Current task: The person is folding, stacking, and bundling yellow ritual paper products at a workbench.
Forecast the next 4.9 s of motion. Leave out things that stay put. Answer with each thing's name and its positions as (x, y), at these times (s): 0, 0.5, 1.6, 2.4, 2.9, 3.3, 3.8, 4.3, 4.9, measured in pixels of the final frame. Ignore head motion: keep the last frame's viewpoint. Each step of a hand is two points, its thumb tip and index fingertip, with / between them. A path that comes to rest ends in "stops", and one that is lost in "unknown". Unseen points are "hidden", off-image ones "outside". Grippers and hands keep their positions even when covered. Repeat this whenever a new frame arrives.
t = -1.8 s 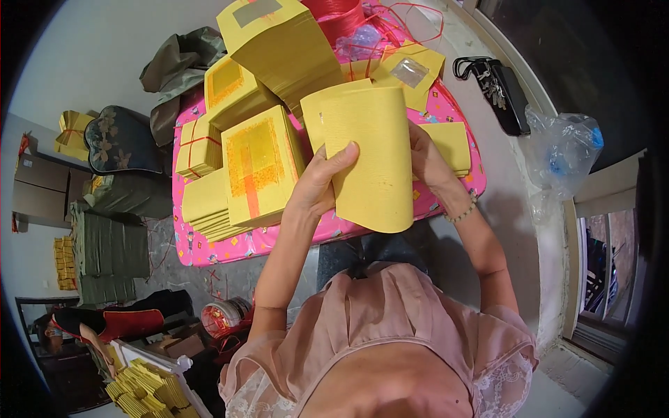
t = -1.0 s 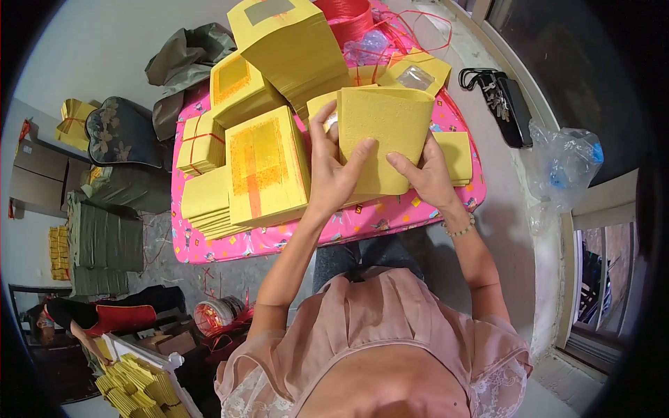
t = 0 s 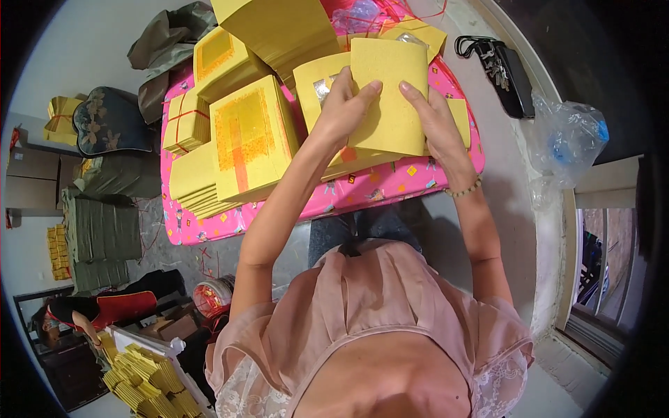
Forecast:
sheaf of yellow joss paper with silver foil: (388, 96) (394, 94) (462, 101) (457, 111) (435, 123) (433, 127) (429, 129) (434, 110) (434, 110)
sheaf of yellow joss paper with silver foil: (322, 96) (322, 96) (322, 96) (322, 96) (322, 96) (322, 96) (322, 96) (322, 96) (344, 108)
left hand: (382, 81)/(376, 71) (385, 79)/(378, 67) (433, 78)/(430, 65) (439, 101)/(434, 91) (431, 118)/(430, 108) (433, 127)/(432, 117) (429, 129)/(427, 116) (401, 109)/(400, 94) (342, 169)/(346, 139)
right hand: (403, 84)/(391, 80) (408, 84)/(396, 77) (458, 104)/(442, 106) (467, 121)/(457, 118) (448, 135)/(447, 136) (446, 142)/(448, 142) (428, 148)/(440, 126) (433, 134)/(439, 111) (388, 154)/(384, 141)

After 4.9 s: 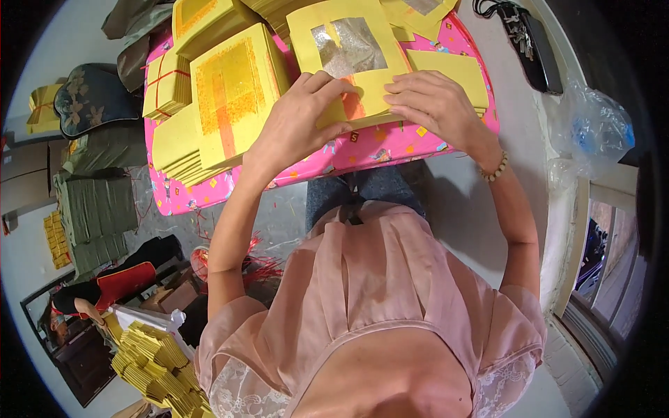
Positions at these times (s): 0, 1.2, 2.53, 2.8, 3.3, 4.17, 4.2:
sheaf of yellow joss paper with silver foil: (347, 57) (347, 57) (357, 56) (363, 58) (367, 67) (394, 71) (397, 70)
left hand: (346, 127)/(351, 93) (344, 107)/(343, 100) (331, 133)/(358, 77) (333, 99)/(348, 69) (326, 105)/(347, 85) (393, 151)/(392, 102) (389, 153)/(387, 102)
right hand: (400, 112)/(396, 97) (398, 94)/(398, 90) (415, 86)/(393, 69) (416, 83)/(399, 62) (405, 98)/(394, 76) (428, 82)/(403, 61) (426, 82)/(406, 61)

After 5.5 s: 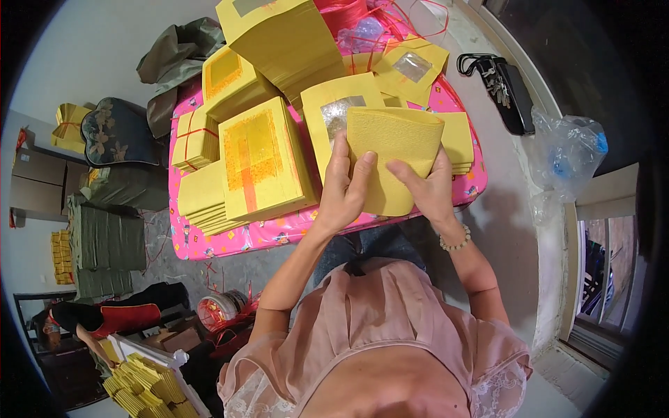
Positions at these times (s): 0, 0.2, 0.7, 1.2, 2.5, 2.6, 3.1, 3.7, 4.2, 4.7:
sheaf of yellow joss paper with silver foil: (391, 157) (392, 163) (410, 166) (434, 156) (491, 117) (487, 118) (461, 131) (454, 138) (443, 137) (434, 135)
left hand: (371, 153)/(363, 126) (369, 151)/(363, 126) (371, 135)/(368, 110) (386, 115)/(385, 98) (449, 88)/(448, 83) (450, 95)/(449, 89) (443, 129)/(438, 119) (440, 140)/(439, 128) (440, 141)/(438, 132) (442, 125)/(436, 109)
right hand: (392, 160)/(405, 128) (405, 145)/(402, 130) (419, 121)/(406, 120) (420, 142)/(410, 153) (465, 137)/(454, 137) (463, 142)/(450, 142) (438, 159)/(427, 168) (438, 170)/(437, 179) (416, 160)/(445, 141) (419, 161)/(446, 142)

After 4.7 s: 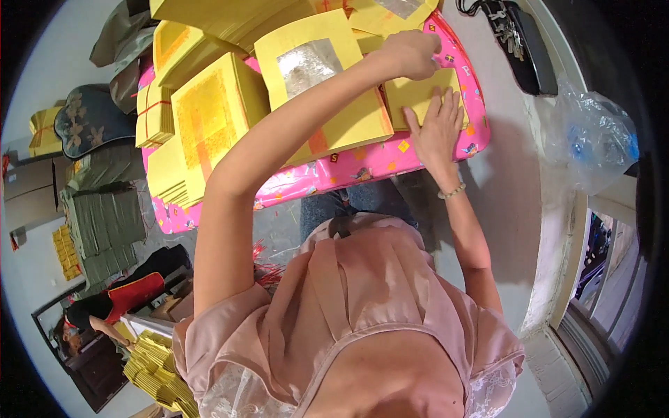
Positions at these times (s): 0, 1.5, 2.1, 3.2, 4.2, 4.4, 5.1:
sheaf of yellow joss paper with silver foil: (313, 73) (313, 75) (314, 74) (318, 70) (382, 113) (371, 112) (366, 116)
left hand: (435, 68)/(428, 49) (306, 143)/(310, 130) (306, 141)/(309, 131) (326, 130)/(330, 96) (329, 225)/(363, 185) (338, 188)/(347, 156) (340, 128)/(311, 81)
right hand: (406, 109)/(441, 88) (359, 117)/(363, 108) (360, 117)/(363, 107) (371, 106)/(365, 55) (405, 201)/(364, 125) (381, 168)/(371, 101) (374, 120)/(376, 92)

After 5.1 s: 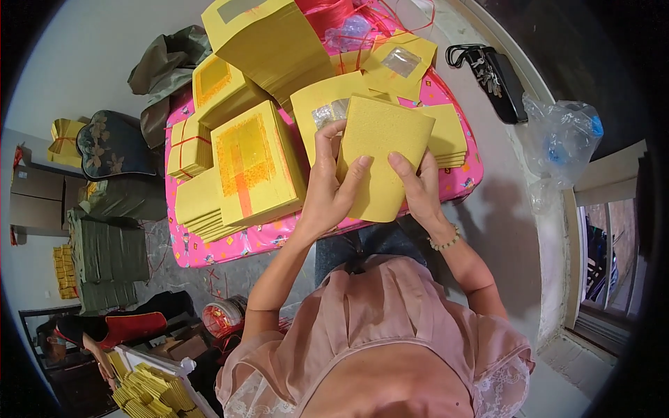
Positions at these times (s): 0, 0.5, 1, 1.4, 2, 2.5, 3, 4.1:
sheaf of yellow joss paper with silver foil: (384, 156) (384, 153) (380, 138) (381, 131) (388, 133) (414, 132) (446, 112) (431, 128)
left hand: (368, 158)/(347, 123) (366, 156)/(351, 121) (366, 122)/(361, 104) (372, 110)/(367, 105) (365, 120)/(364, 106) (387, 108)/(389, 95) (425, 89)/(426, 81) (428, 115)/(417, 113)
right hand: (392, 153)/(392, 134) (391, 150)/(395, 129) (387, 123)/(387, 109) (388, 112)/(387, 104) (403, 112)/(401, 103) (428, 118)/(415, 118) (443, 133)/(432, 135) (447, 138)/(449, 141)

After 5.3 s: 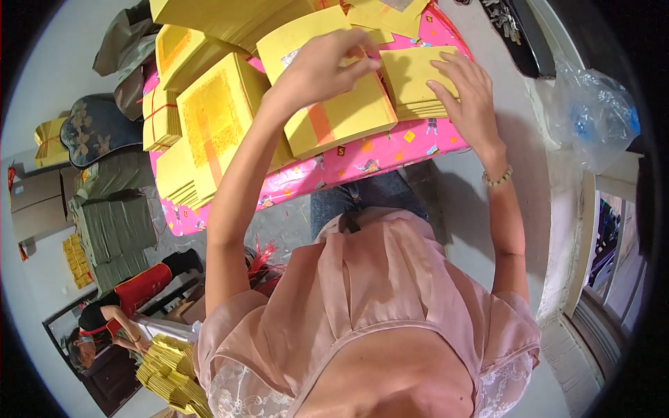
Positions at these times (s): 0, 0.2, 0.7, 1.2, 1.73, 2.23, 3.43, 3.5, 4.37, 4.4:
sheaf of yellow joss paper with silver foil: (321, 75) (321, 75) (316, 75) (315, 74) (316, 74) (313, 72) (362, 96) (372, 99) (385, 96) (385, 96)
left hand: (378, 71)/(372, 56) (336, 124)/(328, 91) (324, 149)/(320, 113) (318, 133)/(318, 122) (316, 128)/(315, 121) (329, 137)/(319, 107) (357, 140)/(359, 104) (360, 132)/(348, 85) (362, 98)/(354, 70) (362, 97)/(354, 70)
right hand: (433, 85)/(439, 64) (389, 119)/(383, 88) (374, 118)/(371, 109) (372, 107)/(371, 106) (373, 107)/(372, 107) (369, 108)/(371, 101) (373, 131)/(376, 71) (375, 123)/(379, 73) (383, 95)/(397, 59) (383, 95)/(398, 58)

